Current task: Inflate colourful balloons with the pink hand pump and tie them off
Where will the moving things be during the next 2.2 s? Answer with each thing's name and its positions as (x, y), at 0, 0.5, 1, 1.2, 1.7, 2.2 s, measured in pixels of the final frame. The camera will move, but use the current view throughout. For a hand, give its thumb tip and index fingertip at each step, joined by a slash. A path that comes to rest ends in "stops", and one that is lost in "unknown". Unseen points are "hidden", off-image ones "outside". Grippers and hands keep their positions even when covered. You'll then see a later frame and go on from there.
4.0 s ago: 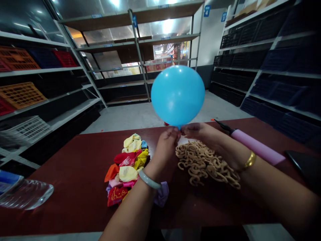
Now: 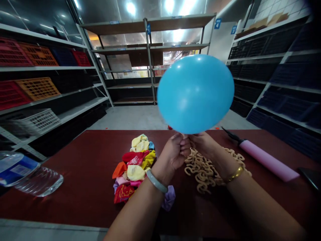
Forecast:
inflated blue balloon: (196, 94) (187, 105) (186, 110) (185, 109) (184, 111) (178, 114)
left hand: (189, 135)/(183, 140) (184, 130)/(181, 138) (184, 132)/(184, 139) (183, 132)/(185, 139) (185, 134)/(186, 141) (187, 135)/(188, 141)
right hand: (185, 134)/(182, 137) (188, 134)/(187, 137) (186, 136)/(184, 137) (187, 136)/(186, 137) (187, 135)/(186, 136) (188, 135)/(190, 138)

